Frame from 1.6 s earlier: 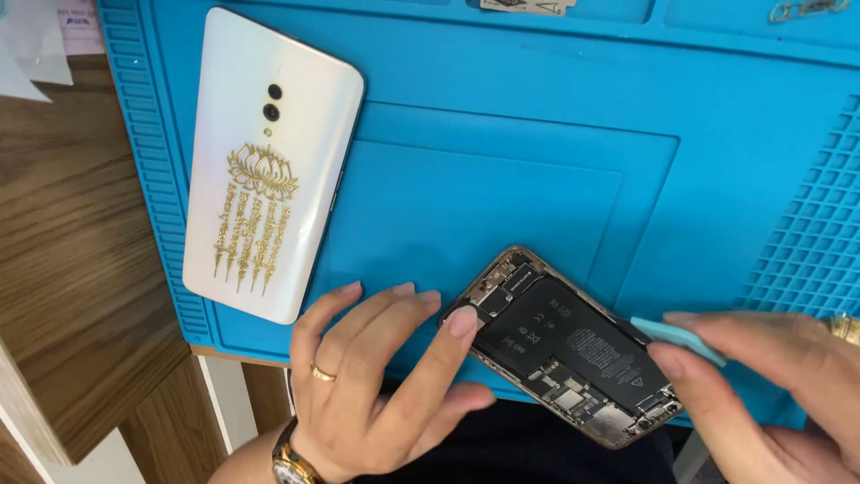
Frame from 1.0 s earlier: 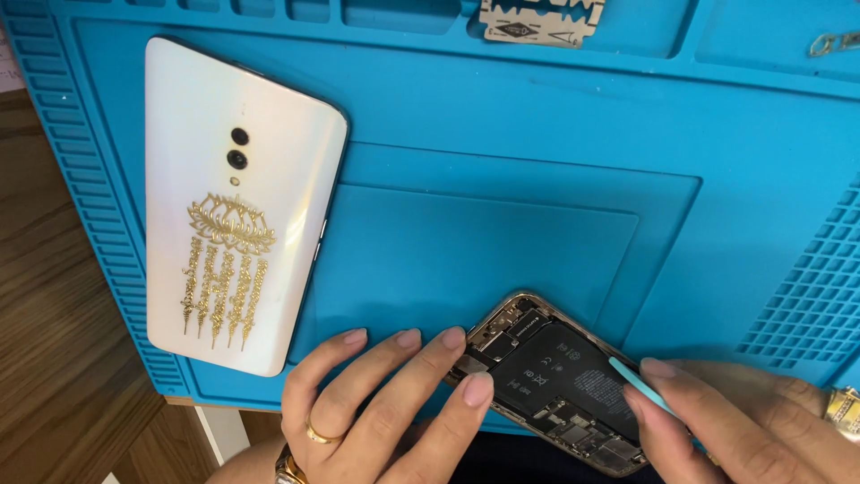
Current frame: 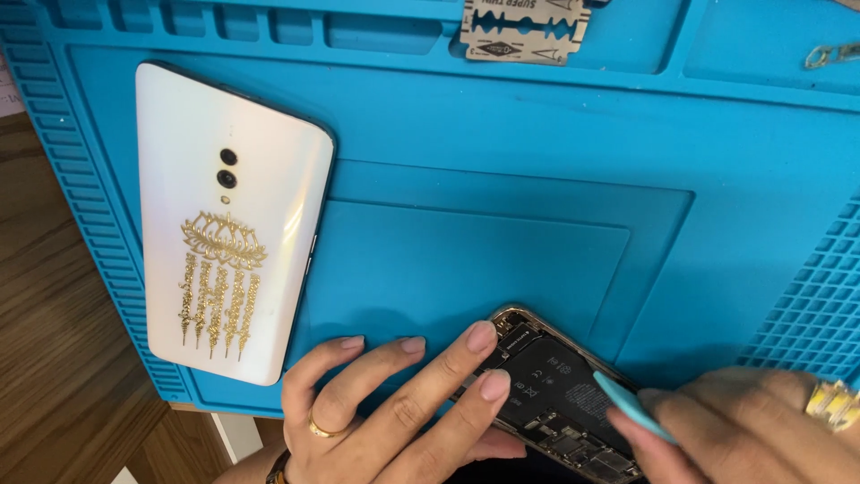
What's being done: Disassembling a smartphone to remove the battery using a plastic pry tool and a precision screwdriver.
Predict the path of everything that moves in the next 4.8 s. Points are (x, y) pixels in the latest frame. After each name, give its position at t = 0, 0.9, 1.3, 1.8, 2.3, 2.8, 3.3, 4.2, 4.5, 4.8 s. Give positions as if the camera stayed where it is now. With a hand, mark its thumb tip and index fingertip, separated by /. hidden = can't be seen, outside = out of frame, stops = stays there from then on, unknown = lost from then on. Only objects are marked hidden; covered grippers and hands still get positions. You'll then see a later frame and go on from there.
opened gold smartphone with black battery: (558, 397) (595, 404) (579, 422) (590, 435) (589, 438) (607, 446) outside outside outside outside
light blue pry tool with metal blade: (629, 406) (659, 358) (642, 408) (685, 377) (679, 372) (687, 384) outside outside outside outside
left hand: (527, 430)/(499, 367) (553, 443)/(510, 366) (544, 453)/(498, 373) (539, 468)/(489, 383) (535, 474)/(487, 382) (546, 480)/(500, 394) outside outside outside outside
right hand: (613, 408)/(649, 397) (651, 364)/(661, 333) (639, 432)/(678, 418) (671, 387)/(734, 340) (665, 386)/(730, 337) (677, 397)/(734, 355) outside/(797, 472) outside outside outside

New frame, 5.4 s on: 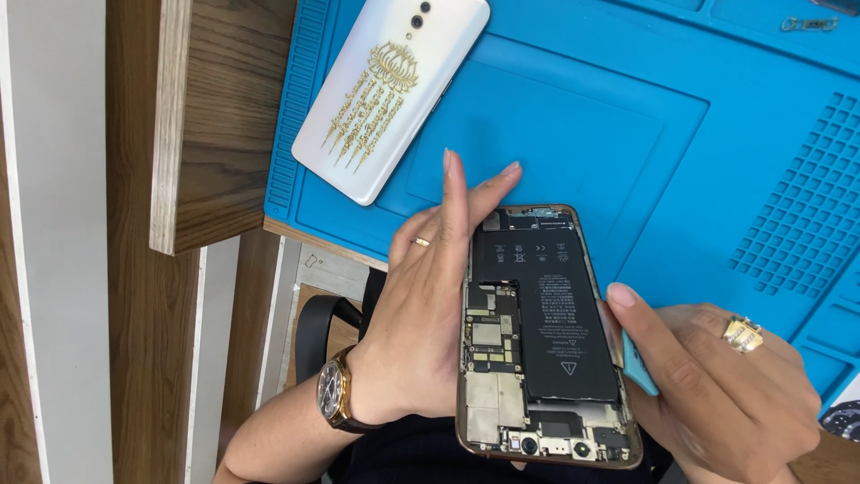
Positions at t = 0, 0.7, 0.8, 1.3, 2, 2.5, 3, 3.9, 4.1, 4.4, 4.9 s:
opened gold smartphone with black battery: (540, 331) (526, 333) (526, 335) (538, 336) (536, 344) (551, 349) (554, 360) (557, 372) (525, 383) (519, 372) (522, 366)
light blue pry tool with metal blade: (634, 360) (622, 371) (620, 374) (626, 374) (618, 384) (626, 383) (642, 394) (637, 389) (593, 385) (588, 370) (609, 396)
left hand: (543, 356)/(447, 161) (532, 417)/(448, 166) (545, 382)/(459, 162) (553, 369)/(477, 168) (550, 395)/(482, 182) (556, 383)/(509, 220) (561, 385)/(503, 214) outside/(510, 250) (514, 336)/(477, 245) (394, 295)/(458, 210) outside/(553, 341)
right hand: (594, 335)/(615, 295) (612, 346)/(611, 305) (611, 332)/(608, 302) (578, 355)/(615, 303) (607, 357)/(616, 308) (614, 394)/(629, 331) (660, 429)/(660, 364) (608, 390)/(643, 349) (573, 376)/(607, 343) (572, 367)/(596, 347) (622, 378)/(608, 366)

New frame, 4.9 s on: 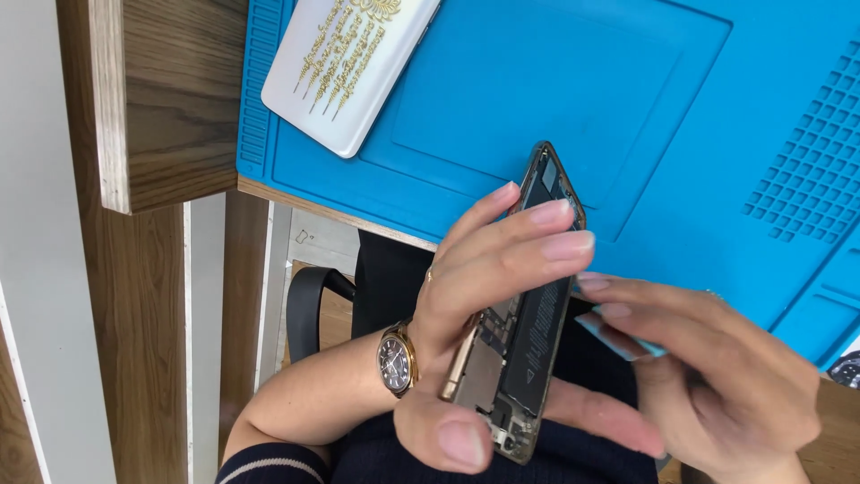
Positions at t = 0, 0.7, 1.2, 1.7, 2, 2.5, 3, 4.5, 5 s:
opened gold smartphone with black battery: (521, 309) (595, 344) (600, 337) (601, 354) (600, 355) (602, 341) (604, 333) (668, 332) (673, 335)
light blue pry tool with metal blade: (621, 337) (696, 227) stops
left hand: (598, 460)/(557, 277) (584, 447)/(632, 249) (575, 443)/(630, 243) (731, 382)/(624, 408) (731, 379)/(613, 398) (579, 345)/(613, 281) (599, 347)/(609, 275) (658, 380)/(651, 285) (675, 381)/(649, 278)

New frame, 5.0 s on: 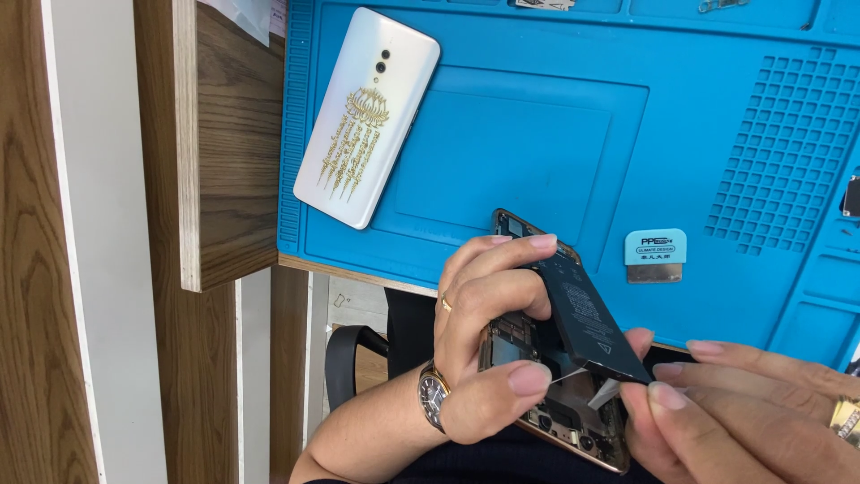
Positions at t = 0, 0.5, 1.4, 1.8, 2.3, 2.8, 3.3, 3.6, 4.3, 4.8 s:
opened gold smartphone with black battery: (554, 339) (531, 344) (528, 330) (529, 328) (483, 286) (531, 346) (526, 353) (532, 337) (574, 309) (631, 285)
left hand: (541, 368)/(547, 301) (571, 382)/(506, 404) (490, 386)/(494, 333) (483, 392)/(472, 320) (555, 377)/(409, 289) (514, 425)/(419, 273) (482, 384)/(421, 247) (503, 352)/(466, 230) (493, 323)/(475, 223) (553, 294)/(536, 186)
right hand: (632, 422)/(641, 388) outside/(586, 441) (530, 451)/(556, 363) (530, 442)/(561, 359) (608, 384)/(604, 306) (604, 420)/(624, 253) (566, 394)/(591, 277) (567, 375)/(610, 270) (647, 326)/(674, 275) (728, 304)/(736, 256)

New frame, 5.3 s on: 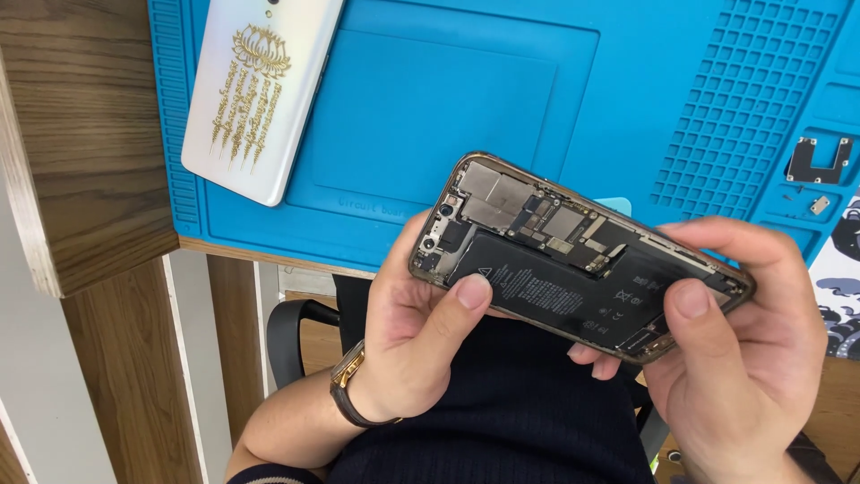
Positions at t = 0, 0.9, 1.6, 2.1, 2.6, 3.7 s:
opened gold smartphone with black battery: (575, 262) (554, 256) (565, 270) (551, 299) (508, 337) (445, 195)
left hand: (480, 280)/(476, 208) (461, 260)/(467, 205) (466, 253)/(474, 195) (463, 300)/(472, 229) (425, 325)/(448, 276) (425, 170)/(388, 104)
right hand: (680, 282)/(678, 238) (669, 279)/(650, 240) (655, 299)/(651, 244) (662, 353)/(658, 274) (665, 399)/(625, 307) (540, 235)/(542, 214)

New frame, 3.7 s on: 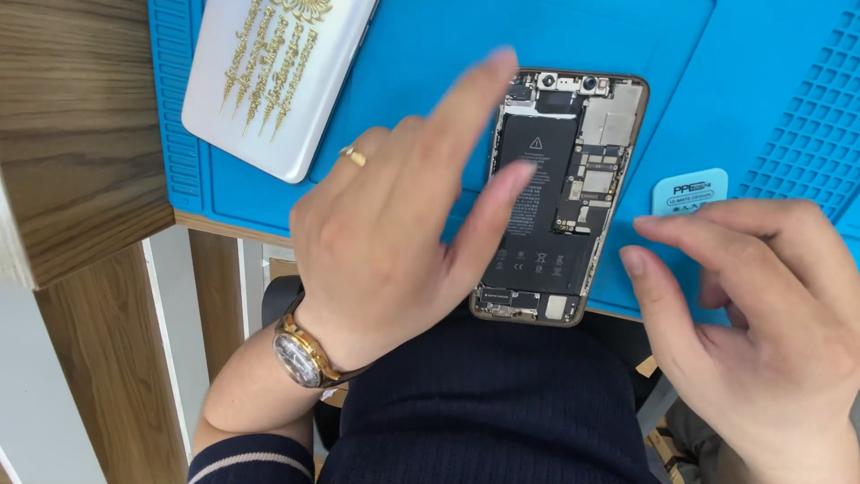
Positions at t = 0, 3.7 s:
left hand: (529, 160)/(497, 67) (519, 258)/(522, 203)

